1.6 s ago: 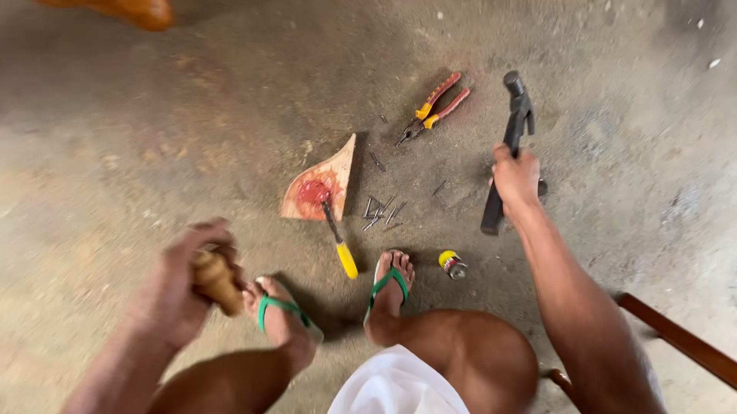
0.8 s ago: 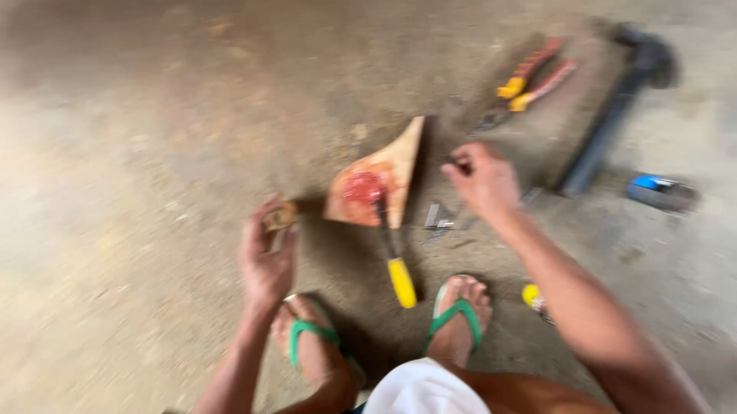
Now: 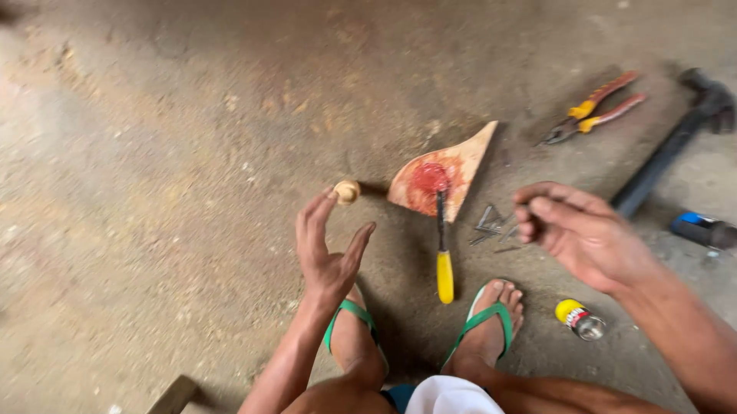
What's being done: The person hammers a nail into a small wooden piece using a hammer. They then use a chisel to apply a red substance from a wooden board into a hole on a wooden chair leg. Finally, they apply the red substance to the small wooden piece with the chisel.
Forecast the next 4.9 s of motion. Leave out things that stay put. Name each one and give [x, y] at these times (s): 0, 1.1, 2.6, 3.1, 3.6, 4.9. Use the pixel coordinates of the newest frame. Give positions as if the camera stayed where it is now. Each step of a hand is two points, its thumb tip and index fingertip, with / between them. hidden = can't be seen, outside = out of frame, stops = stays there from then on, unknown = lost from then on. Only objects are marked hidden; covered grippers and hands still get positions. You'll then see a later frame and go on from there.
black claw hammer: [673, 145] [673, 145] hidden hidden hidden [389, 163]
thin metal nail: [517, 225] [462, 222] [349, 213] [357, 199] [362, 201] hidden
left hand: [375, 222]/[330, 186] [455, 231]/[460, 215] [343, 221]/[341, 206] [354, 206]/[355, 197] [364, 207]/[364, 200] [365, 209]/[363, 203]
right hand: [543, 205]/[523, 199] [486, 230]/[474, 217] unknown

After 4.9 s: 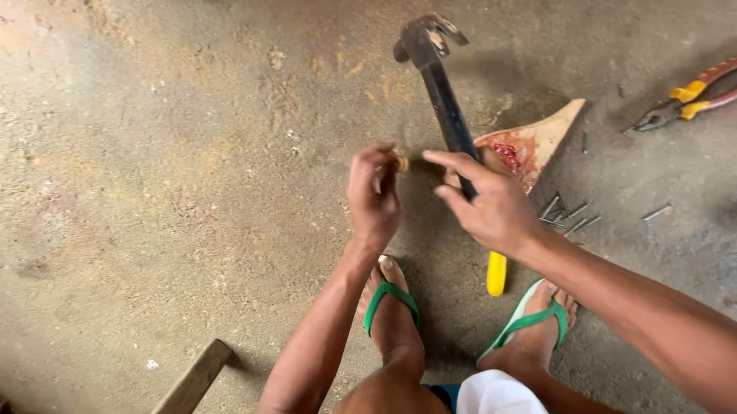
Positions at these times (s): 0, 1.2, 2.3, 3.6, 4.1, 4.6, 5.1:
black claw hammer: [444, 101] [357, 85] [359, 91] [448, 182] [450, 182] [375, 102] [353, 97]
small turned wooden piece: [398, 162] [348, 143] [353, 149] stops
left hand: [398, 167]/[397, 161] [333, 149]/[331, 143] [347, 152]/[339, 144] [352, 161]/[350, 155] [351, 162]/[349, 155] [347, 159]/[344, 149] [358, 162]/[350, 151]
right hand: [440, 190]/[431, 149] [369, 154]/[353, 127] [376, 157]/[356, 131] [456, 228]/[467, 206] [448, 225]/[457, 195] [387, 177]/[381, 125] [370, 166]/[351, 132]

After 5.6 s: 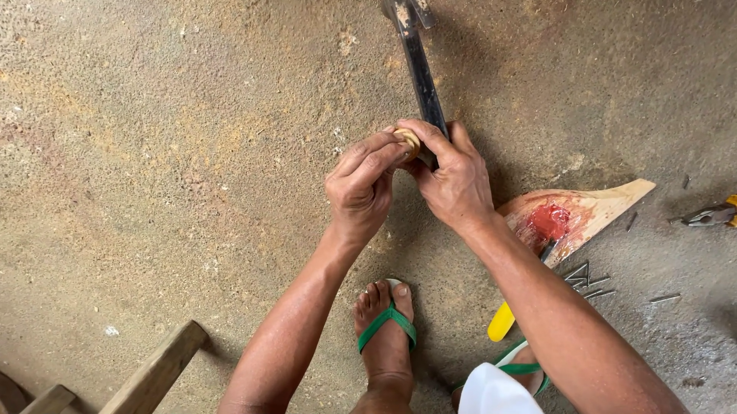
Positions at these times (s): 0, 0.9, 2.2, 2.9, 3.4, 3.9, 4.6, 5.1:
black claw hammer: [421, 78] [453, 97] [484, 211] [516, 237] [491, 244] [515, 209] [432, 247] [519, 204]
left hand: [395, 154]/[404, 146] [418, 158]/[401, 125] [420, 158]/[400, 123] [419, 158]/[401, 124] [422, 156]/[402, 122] [417, 158]/[401, 123] [415, 146]/[400, 117] [423, 143]/[403, 111]
right hand: [408, 161]/[407, 118] [460, 172]/[489, 106] [489, 273]/[511, 282] [500, 294]/[512, 276] [498, 297]/[510, 294] [514, 275]/[529, 273] [485, 289]/[507, 275] [504, 267]/[510, 261]

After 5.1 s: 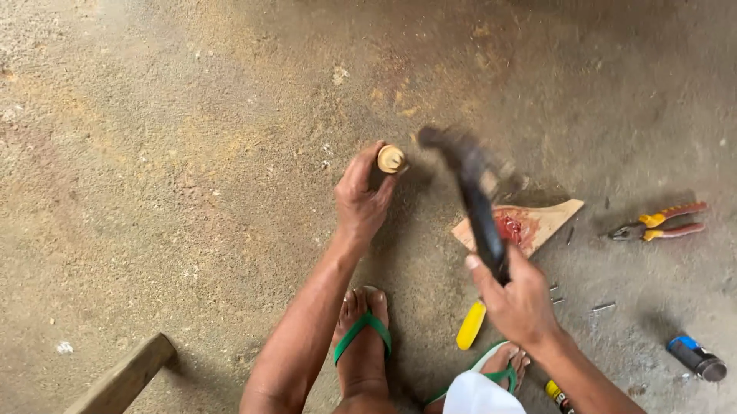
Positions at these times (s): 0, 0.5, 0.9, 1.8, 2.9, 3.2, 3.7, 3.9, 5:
black claw hammer: [479, 207] [512, 226] [513, 199] [477, 216] [536, 178] [649, 180] outside [736, 313] [658, 229]
small turned wooden piece: [390, 160] [376, 183] [365, 161] [395, 153] [393, 144] [400, 168] [472, 243] [475, 254] [440, 236]
thin metal nail: [396, 162] [379, 186] [368, 160] [399, 154] [397, 141] [406, 156] [485, 245] [489, 259] [449, 237]
left hand: [396, 164]/[380, 135] [400, 173]/[378, 155] [398, 147]/[374, 138] [418, 149]/[396, 139] [409, 138]/[393, 130] [447, 186]/[417, 163] [512, 316]/[483, 241] [517, 316]/[478, 250] [486, 288]/[458, 233]
right hand: [472, 261]/[477, 257] [548, 299]/[543, 253] [515, 303]/[512, 272] [468, 265]/[483, 271] [569, 272]/[584, 220] outside [724, 275]/[700, 314] [653, 277]/[651, 305] [608, 220]/[599, 240]

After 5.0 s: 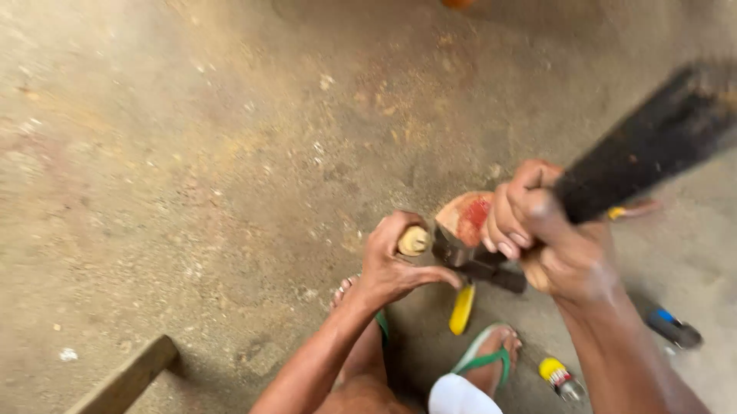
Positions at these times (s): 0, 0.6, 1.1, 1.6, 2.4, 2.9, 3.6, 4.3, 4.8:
black claw hammer: [570, 201] [550, 234] [446, 235] [442, 280] [410, 207] [420, 210] [419, 180] [401, 182] [417, 170]
small turned wooden piece: [413, 241] [355, 214] [350, 164] [360, 169] [358, 171] [360, 170] [354, 159] [356, 170] [344, 124]
thin metal nail: [421, 241] [359, 217] [350, 164] [363, 170] [363, 170] [363, 170] [361, 165] [358, 160] [347, 130]
left hand: [460, 284]/[429, 237] [377, 208]/[352, 191] [373, 153]/[349, 142] [382, 158]/[364, 155] [369, 153]/[357, 152] [366, 156]/[356, 152] [364, 175]/[343, 152] [354, 181]/[344, 156] [359, 134]/[335, 106]
right hand: [531, 199]/[531, 218] [514, 222]/[509, 245] [430, 235]/[422, 214] [437, 297]/[439, 253] [409, 242]/[416, 247] [408, 239]/[415, 236] [416, 213]/[420, 230] [403, 207]/[411, 221] [419, 206]/[424, 226]

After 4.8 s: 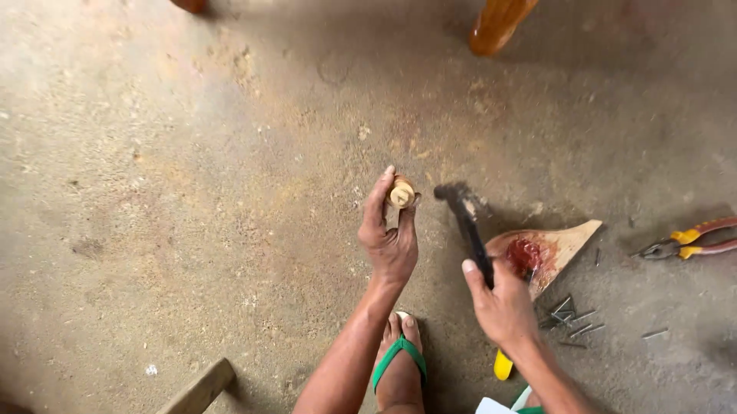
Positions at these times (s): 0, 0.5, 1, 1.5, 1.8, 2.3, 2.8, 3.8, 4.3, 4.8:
black claw hammer: [470, 233] [469, 260] [464, 230] [436, 208] [443, 205] [461, 201] [477, 236] [435, 191] [448, 158] [436, 163]
small turned wooden piece: [401, 193] [417, 195] [397, 190] [399, 188] [398, 189] [387, 183] [361, 174] [389, 158] [384, 164] [373, 191]
thin metal nail: [403, 199] [421, 199] [411, 190] [404, 184] [401, 182] [393, 180] [367, 178] [396, 151] [388, 162] [373, 189]
left hand: [414, 201]/[394, 179] [429, 201]/[407, 178] [410, 197]/[387, 186] [413, 192]/[390, 178] [414, 193]/[388, 182] [413, 181]/[379, 170] [387, 163]/[348, 152] [389, 169]/[381, 146] [396, 177]/[381, 153] [408, 205]/[382, 178]
right hand: [469, 270]/[475, 289] [464, 283]/[467, 300] [461, 259]/[465, 276] [438, 231]/[440, 245] [436, 232]/[438, 244] [454, 231]/[458, 248] [470, 260]/[460, 269] [431, 218]/[434, 229] [443, 191]/[458, 181] [484, 275]/[512, 266]

